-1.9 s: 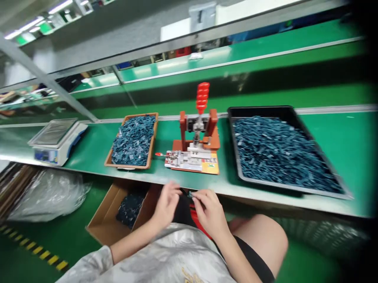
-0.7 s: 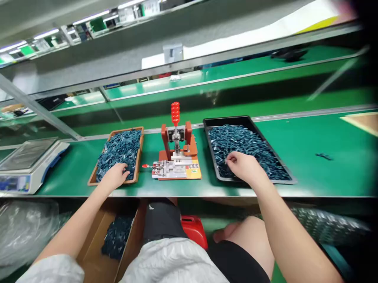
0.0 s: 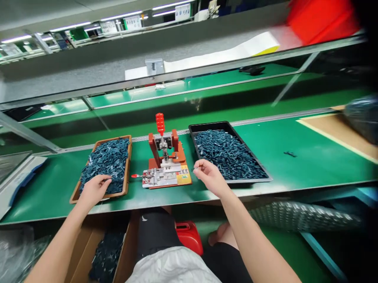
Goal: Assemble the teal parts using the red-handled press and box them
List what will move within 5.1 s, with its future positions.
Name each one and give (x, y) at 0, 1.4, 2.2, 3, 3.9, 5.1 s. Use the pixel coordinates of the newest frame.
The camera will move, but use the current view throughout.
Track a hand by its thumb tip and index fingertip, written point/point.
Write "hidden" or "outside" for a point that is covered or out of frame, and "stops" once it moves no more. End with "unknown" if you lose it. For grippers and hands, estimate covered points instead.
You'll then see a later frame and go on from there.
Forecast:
large red press lever: (160, 123) (168, 111) (160, 122) (160, 122) (160, 122) (167, 167)
teal forked plastic part: (107, 180) hidden (161, 172) (164, 172) (165, 175) hidden
teal plastic pin: (196, 168) (182, 170) (181, 173) (175, 174) (170, 174) hidden
left hand: (110, 180)/(110, 180) (178, 109)/(180, 107) (162, 175)/(161, 177) (167, 179)/(169, 173) (141, 180)/(139, 174) (182, 158)/(185, 157)
right hand: (193, 170)/(194, 170) (183, 174)/(181, 172) (184, 175)/(181, 175) (176, 174)/(175, 171) (171, 173)/(166, 167) (176, 173)/(169, 166)

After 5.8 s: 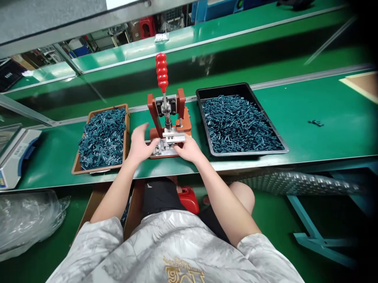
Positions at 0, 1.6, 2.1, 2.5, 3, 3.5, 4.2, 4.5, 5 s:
small red-handled toggle clamp: (146, 142) (138, 144) stops
teal forked plastic part: hidden (108, 166) (108, 157) (129, 151) (156, 144) (164, 140) (169, 144) stops
teal plastic pin: hidden hidden (239, 130) (244, 133) (184, 150) (185, 146) (182, 145) (178, 146) (175, 145)
left hand: (159, 136)/(151, 121) (110, 167)/(111, 166) (114, 155)/(110, 158) unknown

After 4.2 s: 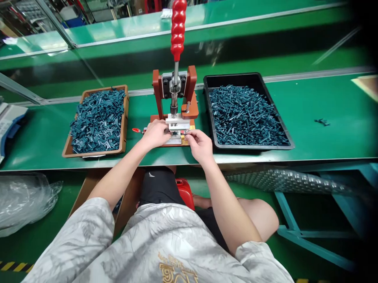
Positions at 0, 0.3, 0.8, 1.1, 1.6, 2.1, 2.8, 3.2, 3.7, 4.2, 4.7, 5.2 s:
large red press lever: (178, 28) (178, 28) (178, 28) (178, 28) (178, 28) (178, 28) (183, 83) (181, 68) (179, 46) (178, 26) stops
small red-handled toggle clamp: (136, 130) (136, 130) (136, 130) (136, 130) hidden hidden hidden hidden hidden hidden (145, 126) (135, 128)
teal forked plastic part: (169, 132) (169, 134) (169, 133) (168, 135) hidden hidden hidden hidden hidden hidden hidden (141, 161)
teal plastic pin: (184, 134) (179, 134) (177, 133) (178, 134) hidden hidden hidden hidden hidden hidden hidden hidden
left hand: (169, 133)/(170, 133) (170, 138)/(171, 134) (171, 137)/(171, 134) (170, 138)/(170, 134) (159, 116)/(157, 101) (146, 96)/(152, 72) (206, 87)/(201, 75) (220, 63)/(205, 64) (200, 34)/(206, 31) (165, 93)/(149, 66) (139, 115)/(146, 116) (148, 161)/(141, 150)
right hand: (186, 134)/(185, 133) (178, 131)/(176, 127) (175, 131)/(172, 126) (177, 131)/(173, 125) (178, 131)/(173, 127) (182, 132)/(176, 126) (183, 132)/(175, 126) (183, 131)/(175, 126) (183, 129)/(177, 127) (179, 131)/(175, 130) (176, 130)/(175, 125) (183, 131)/(180, 131)

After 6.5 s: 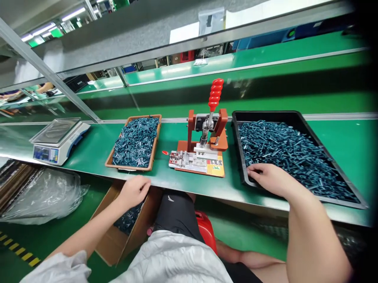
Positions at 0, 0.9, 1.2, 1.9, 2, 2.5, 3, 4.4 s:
teal forked plastic part: hidden (159, 154) (186, 154) (189, 153) (189, 153) (189, 152) (194, 158) (194, 159)
teal plastic pin: hidden (217, 169) (214, 171) (217, 171) (217, 171) (215, 169) (213, 169) (203, 161)
left hand: (147, 184)/(149, 184) (161, 157)/(161, 151) (182, 157)/(188, 155) (190, 154)/(192, 156) (190, 155)/(192, 156) (190, 154)/(192, 155) (194, 156)/(197, 157) (197, 163)/(199, 159)
right hand: (246, 172)/(246, 176) (217, 171)/(214, 167) (216, 170)/(215, 169) (216, 171)/(216, 173) (217, 172)/(216, 175) (218, 169)/(214, 167) (217, 169)/(215, 168) (203, 159)/(197, 152)

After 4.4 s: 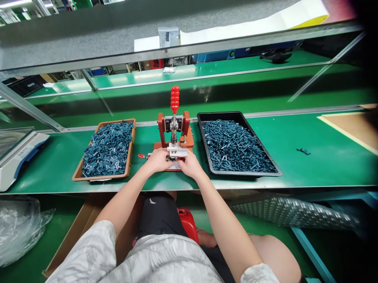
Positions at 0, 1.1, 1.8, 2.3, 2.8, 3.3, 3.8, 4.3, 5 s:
large red press lever: (175, 99) (175, 99) (184, 130) (185, 121) (176, 101) (176, 98) stops
small red-handled toggle clamp: (142, 156) (160, 152) hidden hidden hidden hidden (152, 152) (144, 156) (144, 156)
teal forked plastic part: (170, 159) hidden hidden hidden hidden hidden hidden (158, 186) (119, 205)
left hand: (173, 162)/(175, 159) (161, 142)/(162, 133) (200, 124)/(202, 124) (203, 114)/(202, 116) (190, 82)/(192, 85) (165, 134)/(157, 123) (146, 144)/(152, 146) (156, 183)/(154, 175) (125, 202)/(126, 209)
right hand: (178, 158)/(172, 152) (182, 156)/(178, 152) (183, 159)/(176, 155) (184, 159)/(177, 154) (183, 158)/(176, 154) (178, 157)/(175, 149) (176, 156)/(175, 152) (177, 169)/(173, 168) (189, 177)/(182, 172)

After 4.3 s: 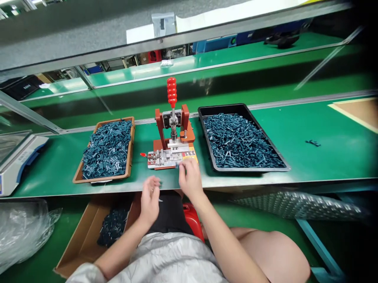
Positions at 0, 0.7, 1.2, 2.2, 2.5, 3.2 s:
teal forked plastic part: (159, 185) (120, 205) hidden hidden hidden hidden
teal forked plastic part: hidden hidden hidden (112, 154) (130, 154) (168, 152)
teal plastic pin: hidden hidden hidden (223, 139) (233, 140) (187, 158)
left hand: (156, 182)/(154, 174) (126, 202)/(128, 208) (113, 176)/(115, 178) (113, 156)/(116, 156) unknown
right hand: (178, 167)/(173, 166) (189, 175)/(182, 170) unknown

